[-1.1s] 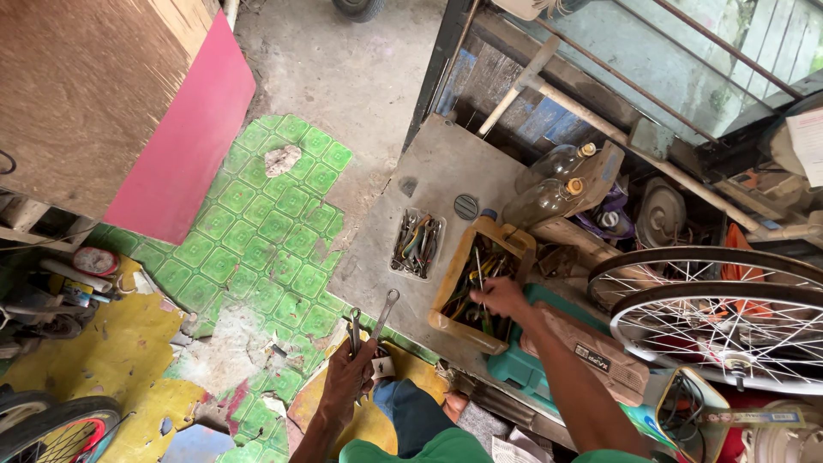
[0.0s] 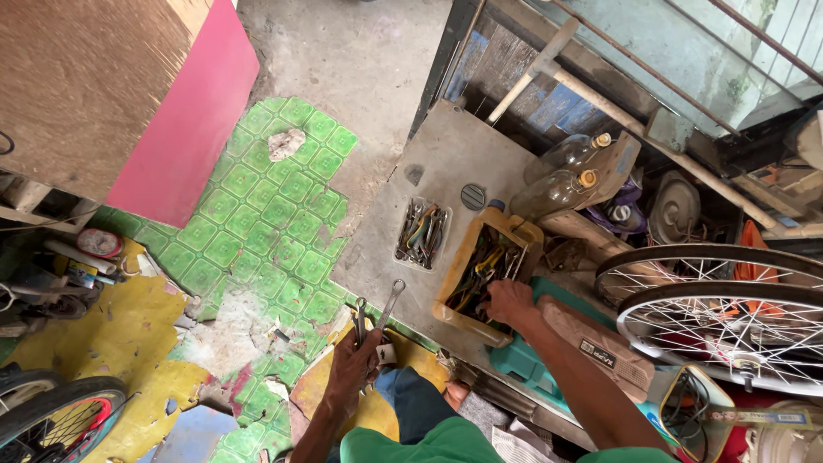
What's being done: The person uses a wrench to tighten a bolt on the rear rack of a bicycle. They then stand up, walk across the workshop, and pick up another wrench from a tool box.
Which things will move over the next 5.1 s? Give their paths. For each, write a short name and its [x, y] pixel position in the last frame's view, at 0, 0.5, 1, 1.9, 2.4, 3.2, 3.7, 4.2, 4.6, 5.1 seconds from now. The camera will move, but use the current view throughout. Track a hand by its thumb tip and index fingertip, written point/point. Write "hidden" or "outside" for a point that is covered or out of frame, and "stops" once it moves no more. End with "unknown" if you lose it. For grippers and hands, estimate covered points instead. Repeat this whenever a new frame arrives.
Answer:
bunch of metal wrenches: [370, 328] [371, 325] [359, 332] [347, 335] [349, 322] [198, 432] [200, 444] outside outside outside
shiny silver combination wrench: hidden hidden hidden [442, 204] [464, 192] [199, 391] [193, 414] outside outside outside
left hand: [377, 329]/[374, 345] [378, 327]/[376, 343] [366, 332]/[363, 347] [354, 336]/[352, 352] [356, 324]/[363, 336] [204, 428]/[211, 405] [214, 421]/[224, 430] outside outside outside
right hand: [490, 307]/[497, 298] [487, 272]/[487, 269] [453, 224]/[446, 210] [446, 191]/[451, 192] [491, 169]/[492, 171] [181, 339]/[194, 336] [165, 400]/[168, 389] outside outside outside

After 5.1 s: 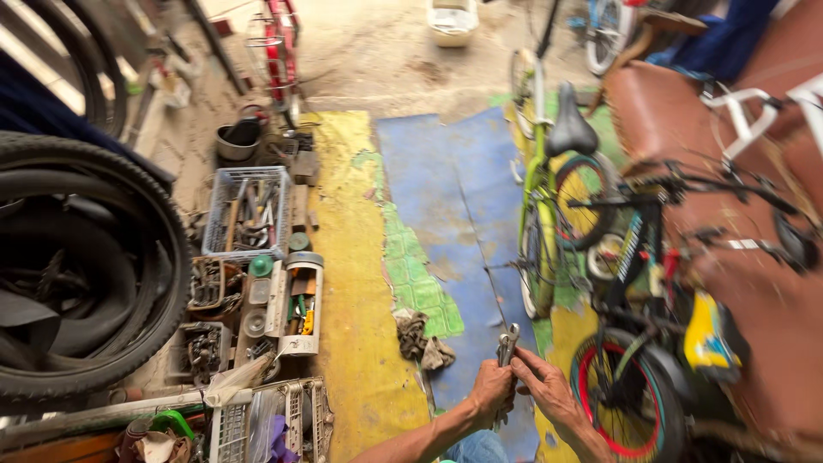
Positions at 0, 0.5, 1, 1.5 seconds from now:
bunch of metal wrenches: [503, 359] [461, 243] [409, 188] [301, 160]
shiny silver combination wrench: [509, 349] [463, 232] [407, 175] [295, 150]
left hand: [517, 360]/[508, 381] [472, 241]/[475, 258] [417, 187]/[424, 195] [311, 157]/[321, 160]
right hand: [516, 363]/[509, 347] [477, 236]/[467, 236] [414, 171]/[408, 182] [304, 147]/[306, 162]

